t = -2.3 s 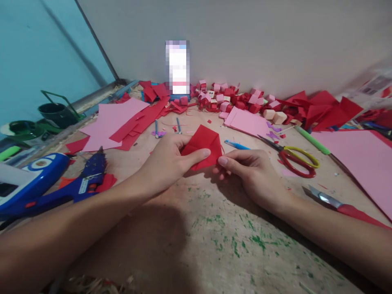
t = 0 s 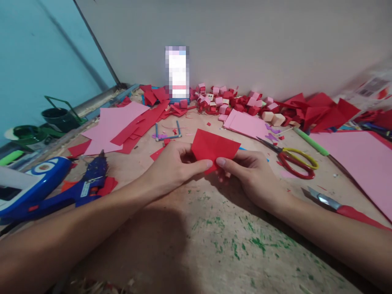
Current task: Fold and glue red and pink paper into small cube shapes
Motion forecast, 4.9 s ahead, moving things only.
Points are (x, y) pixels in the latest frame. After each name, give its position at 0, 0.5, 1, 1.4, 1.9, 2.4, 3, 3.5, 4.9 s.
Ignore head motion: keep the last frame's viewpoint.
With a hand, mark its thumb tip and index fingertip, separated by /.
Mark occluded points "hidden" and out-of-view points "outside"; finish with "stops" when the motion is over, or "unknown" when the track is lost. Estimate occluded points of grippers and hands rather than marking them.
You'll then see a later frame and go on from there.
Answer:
folded red paper: (214, 149) (212, 148) (213, 149) (212, 153) (211, 153) (209, 152) (206, 152) (206, 152) (208, 161)
left hand: (216, 165)/(211, 174) (214, 159)/(209, 167) (219, 164)/(224, 168) (218, 168)/(222, 174) (218, 169)/(213, 176) (217, 166)/(212, 174) (217, 166)/(214, 172) (215, 160)/(209, 168) (217, 171)/(204, 178)
right hand: (213, 157)/(221, 174) (235, 140)/(226, 162) (234, 146)/(223, 166) (226, 154)/(218, 165) (213, 165)/(219, 167) (212, 168)/(214, 167) (216, 157)/(215, 167) (221, 154)/(220, 171) (217, 161)/(218, 166)

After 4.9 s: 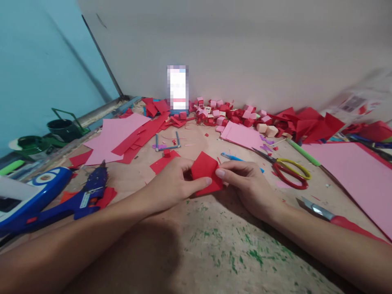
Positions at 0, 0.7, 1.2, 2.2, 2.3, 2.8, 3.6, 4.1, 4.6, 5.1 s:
folded red paper: (206, 172) (209, 173) (206, 169) (214, 160) (213, 161) (212, 170) (209, 179) (208, 181) stops
left hand: (214, 182)/(202, 189) (216, 184)/(216, 188) (213, 178)/(206, 187) (210, 170)/(206, 182) (210, 171)/(204, 184) (207, 163)/(209, 167) (208, 163)/(208, 169) (209, 163)/(209, 170) (208, 170)/(211, 176) (208, 166)/(208, 175)
right hand: (214, 172)/(215, 177) (218, 168)/(223, 177) (211, 172)/(214, 179) (210, 172)/(213, 184) (208, 175)/(211, 184) (212, 172)/(211, 180) (216, 170)/(213, 163) (215, 169)/(212, 164) (211, 173)/(207, 176) (211, 173)/(209, 178)

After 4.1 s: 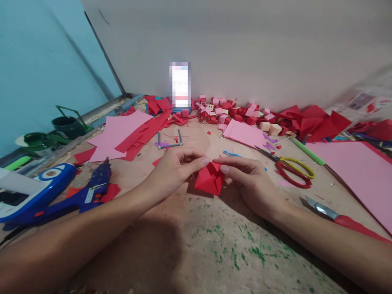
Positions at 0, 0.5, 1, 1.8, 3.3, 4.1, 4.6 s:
left hand: (212, 160)/(211, 168) (211, 168)/(213, 174) (211, 163)/(211, 172) (209, 163)/(209, 173) (211, 170)/(213, 174) (214, 171)/(215, 177) (212, 172)/(213, 178)
right hand: (217, 167)/(214, 162) (213, 171)/(209, 173) (214, 171)/(212, 176) (215, 167)/(214, 176) (213, 173)/(208, 179) (212, 177)/(206, 182) (212, 176)/(209, 182)

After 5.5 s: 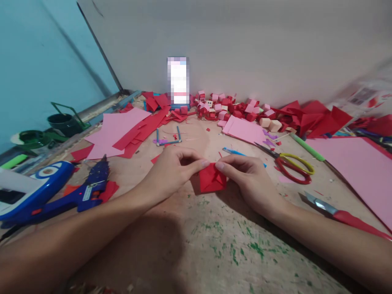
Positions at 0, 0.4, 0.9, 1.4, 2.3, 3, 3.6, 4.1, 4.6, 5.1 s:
folded red paper: (213, 177) (214, 177) (214, 176) (213, 176) (211, 170) (208, 178) (204, 179) (206, 174) (206, 169) (207, 160)
left hand: (208, 162)/(208, 172) (212, 167)/(212, 174) (211, 171)/(210, 179) (209, 162)/(208, 168) (205, 159)/(205, 168) (214, 167)/(216, 171) (211, 164)/(212, 171) (211, 160)/(210, 167) (208, 159)/(206, 169) (207, 154)/(206, 158)
right hand: (215, 164)/(214, 171) (212, 167)/(214, 172) (213, 166)/(214, 173) (213, 166)/(214, 174) (219, 164)/(217, 169) (213, 170)/(209, 176) (209, 174)/(206, 184) (211, 169)/(211, 179) (209, 166)/(209, 177) (213, 163)/(211, 168)

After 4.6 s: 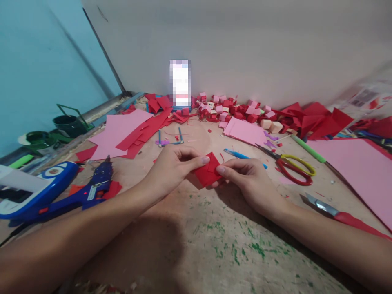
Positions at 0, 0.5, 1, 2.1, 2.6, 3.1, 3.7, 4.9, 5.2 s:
folded red paper: (208, 170) (209, 161) (214, 164) (216, 170) (216, 173) (217, 175) (224, 166) (216, 169) (215, 183)
left hand: (210, 160)/(207, 170) (209, 155)/(208, 159) (213, 166)/(209, 168) (211, 163)/(213, 170) (211, 164)/(211, 173) (211, 166)/(214, 174) (214, 175)/(209, 187) (208, 161)/(209, 172) (211, 172)/(215, 182)
right hand: (210, 167)/(211, 178) (214, 164)/(213, 168) (216, 163)/(218, 172) (218, 162)/(216, 169) (216, 165)/(213, 170) (211, 172)/(211, 178) (218, 162)/(217, 171) (218, 165)/(220, 170) (231, 157)/(221, 160)

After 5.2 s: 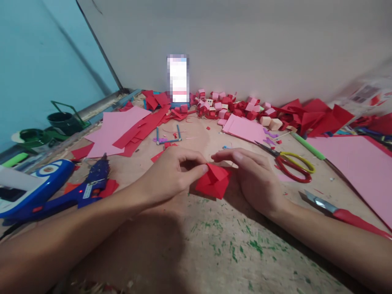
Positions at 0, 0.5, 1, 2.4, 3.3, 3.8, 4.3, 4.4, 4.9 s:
folded red paper: (213, 180) (212, 187) (210, 185) (206, 171) (206, 172) (206, 171) (205, 168) (204, 162) (204, 158)
left hand: (209, 169)/(213, 180) (210, 172)/(213, 185) (212, 168)/(210, 179) (212, 166)/(209, 172) (212, 169)/(210, 175) (212, 173)/(213, 181) (211, 167)/(210, 175) (210, 162)/(209, 171) (214, 160)/(216, 168)
right hand: (229, 154)/(218, 158) (211, 169)/(211, 175) (209, 171)/(208, 176) (212, 166)/(212, 174) (210, 169)/(214, 177) (211, 167)/(213, 175) (218, 155)/(218, 169) (210, 167)/(213, 178) (208, 168)/(211, 181)

